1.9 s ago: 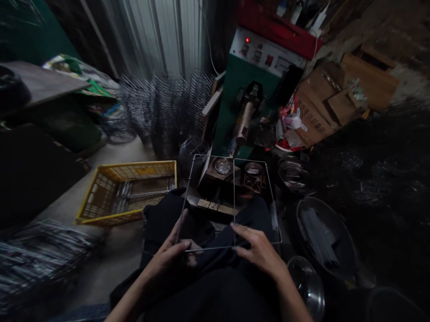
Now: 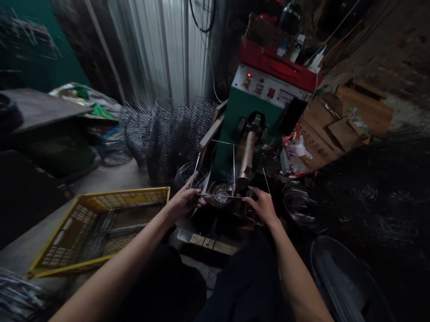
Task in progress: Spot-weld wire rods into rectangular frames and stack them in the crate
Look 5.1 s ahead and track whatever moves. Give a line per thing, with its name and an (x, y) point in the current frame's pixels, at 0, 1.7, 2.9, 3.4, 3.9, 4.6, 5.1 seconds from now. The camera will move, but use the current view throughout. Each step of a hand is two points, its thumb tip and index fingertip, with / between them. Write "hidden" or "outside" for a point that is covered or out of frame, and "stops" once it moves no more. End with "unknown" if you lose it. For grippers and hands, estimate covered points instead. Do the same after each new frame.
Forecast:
rectangular wire frame: (230, 170) hidden (220, 244) (224, 234) (221, 225) (225, 209) (225, 208)
straight wire rod: (234, 170) hidden (229, 248) (226, 247) hidden hidden hidden
short metal pin: hidden hidden hidden (330, 292) (232, 220) (234, 206) (234, 202)
right hand: (244, 198)/(247, 187) outside outside (333, 303)/(331, 298) (232, 215)/(233, 220) (234, 207)/(235, 211) (235, 202)/(236, 208)

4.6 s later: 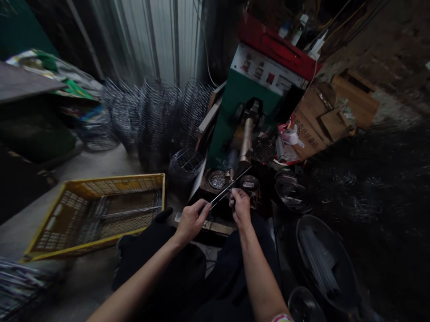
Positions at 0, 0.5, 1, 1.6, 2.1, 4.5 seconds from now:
rectangular wire frame: (224, 191) (224, 190) (226, 190) (231, 183) (230, 185) hidden
short metal pin: (232, 189) (232, 185) (233, 184) (238, 182) (237, 182) hidden
left hand: (211, 204)/(209, 212) (213, 199)/(211, 207) (213, 198)/(209, 205) (219, 191)/(215, 198) (219, 191)/(215, 198) (69, 239)/(64, 249)
right hand: (232, 189)/(232, 193) (233, 185)/(234, 190) (233, 184)/(234, 191) (239, 181)/(241, 187) (238, 180)/(241, 186) (262, 234)/(266, 234)

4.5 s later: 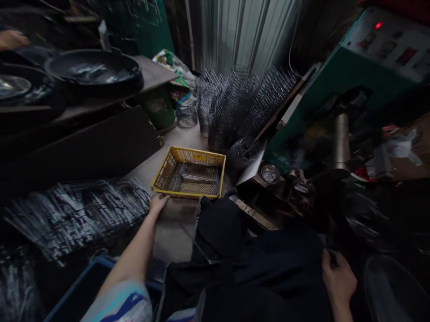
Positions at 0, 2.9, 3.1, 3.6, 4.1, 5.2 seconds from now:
rectangular wire frame: hidden (240, 227) (260, 213) (365, 252) (286, 251) (290, 249)
straight wire rod: hidden hidden hidden outside (373, 275) (310, 251)
left hand: (176, 186)/(172, 191) (238, 208)/(231, 210) (261, 198)/(257, 199) (286, 229)/(284, 230) (225, 263)/(215, 230) (252, 272)/(234, 234)

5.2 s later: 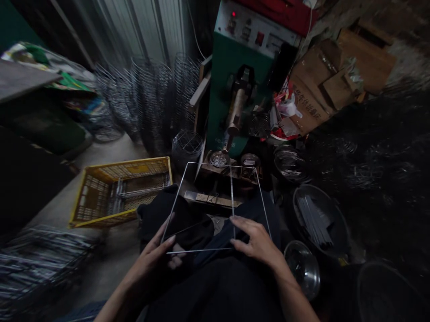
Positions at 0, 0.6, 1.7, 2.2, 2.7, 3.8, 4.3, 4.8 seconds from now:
rectangular wire frame: (218, 207) (221, 200) (222, 193) (217, 193) (225, 193) (220, 130) stops
straight wire rod: (232, 200) (226, 196) (227, 189) (222, 186) (228, 191) (224, 128) stops
left hand: (180, 237)/(171, 219) (181, 235)/(172, 215) (183, 232)/(174, 210) (185, 232)/(176, 210) (180, 226)/(181, 202) (196, 145)/(189, 134) stops
right hand: (231, 243)/(228, 220) (226, 249)/(221, 221) (228, 245)/(221, 219) (229, 242)/(223, 222) (230, 232)/(225, 215) (228, 142)/(230, 146) (223, 140)/(228, 145) (235, 139)/(236, 140)

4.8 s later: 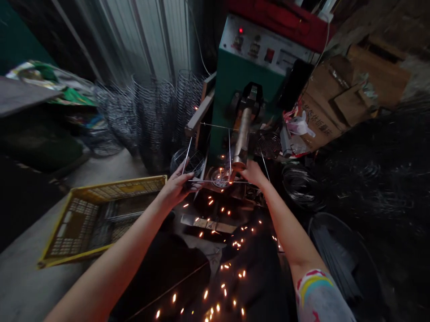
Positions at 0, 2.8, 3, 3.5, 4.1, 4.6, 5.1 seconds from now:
rectangular wire frame: (226, 156) hidden hidden hidden (230, 222) (219, 203) (220, 203)
short metal pin: hidden hidden hidden (308, 284) (257, 221) (231, 202) (233, 200)
right hand: (241, 166)/(243, 166) outside outside (309, 293)/(308, 294) (258, 228)/(255, 231) (234, 200)/(234, 206) (236, 202)/(236, 208)

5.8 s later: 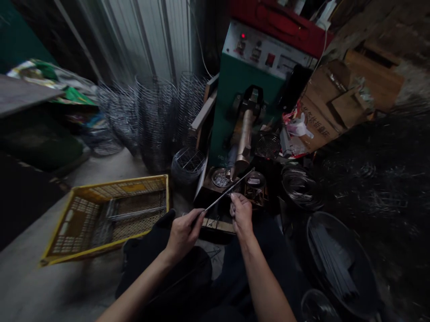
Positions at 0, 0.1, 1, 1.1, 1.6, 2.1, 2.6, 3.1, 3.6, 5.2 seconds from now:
rectangular wire frame: (222, 197) (222, 196) (220, 191) (220, 192) (225, 190) (230, 185) (210, 202) (159, 227) (113, 250) hidden
short metal pin: (230, 194) (230, 193) (231, 185) (231, 185) (234, 185) (238, 182) hidden hidden hidden hidden
left hand: (204, 214)/(207, 214) (205, 213)/(208, 213) (206, 207)/(209, 205) (206, 206)/(209, 204) (207, 200)/(209, 201) (214, 196)/(215, 198) (208, 207)/(209, 209) unknown
right hand: (232, 194)/(232, 198) (232, 193)/(232, 196) (232, 186)/(232, 190) (232, 186)/(232, 189) (234, 185)/(235, 190) (240, 182)/(239, 188) (234, 211)/(233, 217) (224, 249)/(226, 251) (235, 248)/(236, 247) (331, 267)/(334, 268)

